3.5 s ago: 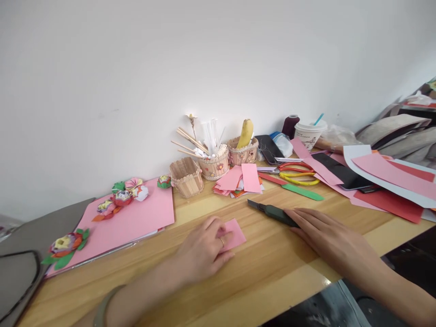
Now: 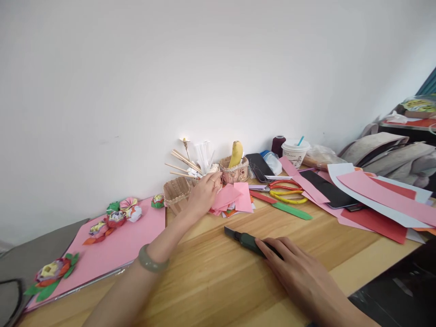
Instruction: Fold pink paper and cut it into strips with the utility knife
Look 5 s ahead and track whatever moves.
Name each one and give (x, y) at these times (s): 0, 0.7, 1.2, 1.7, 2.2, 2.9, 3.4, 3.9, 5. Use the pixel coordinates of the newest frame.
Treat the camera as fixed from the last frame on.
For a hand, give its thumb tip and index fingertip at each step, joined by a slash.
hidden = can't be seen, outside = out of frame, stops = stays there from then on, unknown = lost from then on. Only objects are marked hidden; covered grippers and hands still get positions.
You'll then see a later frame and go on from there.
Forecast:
dark green utility knife: (251, 243) (253, 253) (200, 240) (199, 241) (194, 237) stops
small pink paper rectangle: (243, 197) (243, 197) (243, 197) (243, 197) (243, 197) (243, 197) (242, 197) (260, 197) hidden
long pink paper sheet: (385, 195) (377, 190) (383, 194) (419, 182) (263, 243) (259, 230) (261, 237) (260, 233) hidden
long white paper sheet: (371, 204) (371, 204) (371, 204) (370, 191) (327, 177) stops
left hand: (216, 185)/(223, 173) (217, 239)/(232, 236) (172, 227)/(187, 224) (174, 225)/(191, 219) (246, 270)/(251, 267) (229, 254)/(237, 256) (229, 260)/(232, 261) (230, 260)/(233, 261) unknown
right hand: (278, 258)/(258, 242) (374, 198)/(377, 189) (378, 208)/(382, 199) (385, 189)/(395, 179) (282, 278)/(263, 270) (274, 253)/(265, 244) (245, 203)/(248, 203) (272, 196)/(266, 194) unknown

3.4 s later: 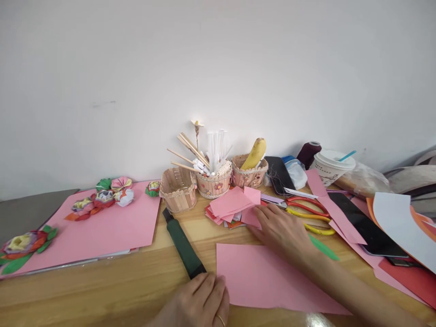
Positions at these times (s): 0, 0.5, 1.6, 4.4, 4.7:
small pink paper rectangle: (251, 208) (277, 218) hidden (245, 283) (244, 281)
long pink paper sheet: (272, 279) (266, 269) hidden (272, 267) (264, 263)
right hand: (254, 218)/(257, 218) (298, 225)/(288, 219) unknown

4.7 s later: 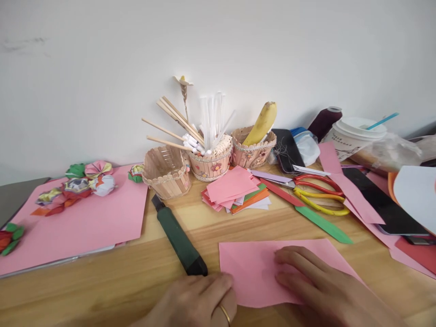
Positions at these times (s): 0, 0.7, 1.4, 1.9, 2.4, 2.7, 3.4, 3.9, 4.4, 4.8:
long pink paper sheet: (283, 271) (286, 273) (275, 261) (261, 260) (298, 257) (291, 254) (234, 256) (235, 255) (283, 257) (267, 260)
left hand: (220, 285)/(233, 294) (232, 287)/(240, 280) (231, 277)/(231, 287) (221, 265)/(228, 269) (216, 264)/(226, 258) (205, 250)/(224, 251) (204, 262)/(220, 274) (213, 279)/(213, 277) (222, 288)/(231, 270) (219, 288)/(230, 270)
right hand: (300, 283)/(275, 281) (312, 299)/(282, 284) (303, 275)/(290, 294) (284, 263)/(283, 273) (265, 256)/(250, 268) (250, 253)/(249, 269) (243, 253)/(248, 270) (245, 250)/(248, 269) (253, 250)/(248, 266) (293, 267)/(264, 244)

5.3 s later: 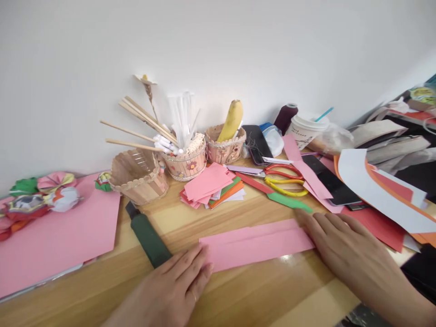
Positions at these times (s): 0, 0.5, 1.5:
long pink paper sheet: (258, 243) (259, 243) (251, 251)
right hand: (330, 234)/(302, 213) (225, 303)/(211, 268) (305, 265)/(290, 242)

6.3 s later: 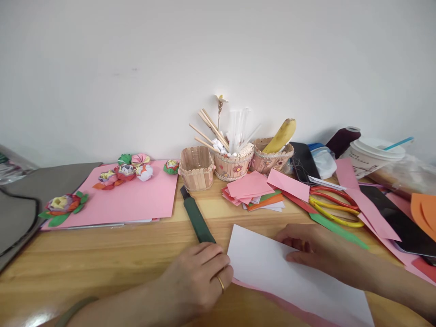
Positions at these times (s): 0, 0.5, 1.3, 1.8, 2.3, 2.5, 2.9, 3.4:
long pink paper sheet: (286, 305) (294, 300) (293, 295) (321, 287) (290, 260) (293, 260) (284, 258) (282, 255)
long white paper sheet: (296, 275) (297, 269) (293, 264) (322, 316) (284, 290) (286, 290) stops
left hand: (230, 269)/(232, 273) (227, 264)/(236, 253) (246, 293)/(250, 292) (255, 239)/(263, 251) (250, 245)/(256, 254) (264, 266)/(274, 270) (249, 263)/(255, 262) (229, 270)/(243, 268)
right hand: (286, 255)/(276, 253) (287, 257)/(277, 251) outside/(334, 319) (393, 303)/(363, 286) (319, 248)/(305, 250) (325, 257)/(302, 249) (340, 309)/(326, 264) (373, 314)/(334, 272)

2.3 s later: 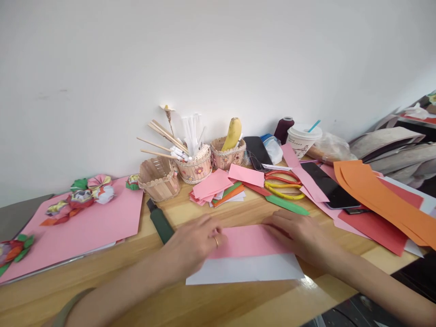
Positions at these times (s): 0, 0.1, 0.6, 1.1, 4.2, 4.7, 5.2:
long pink paper sheet: (249, 241) (250, 240) (243, 240) (238, 238) (236, 225) (240, 221) (244, 223)
long white paper sheet: (245, 269) (246, 268) (244, 267) (243, 266) (208, 255) (207, 248) (211, 249)
left hand: (214, 238)/(222, 244) (228, 253)/(238, 254) (210, 255)/(220, 252) (192, 267)/(207, 260) (191, 262)/(202, 264) (189, 261)/(195, 262) (190, 266)/(197, 264)
right hand: (269, 223)/(262, 228) (271, 229)/(259, 228) (289, 269)/(272, 235) (305, 264)/(275, 240) unknown

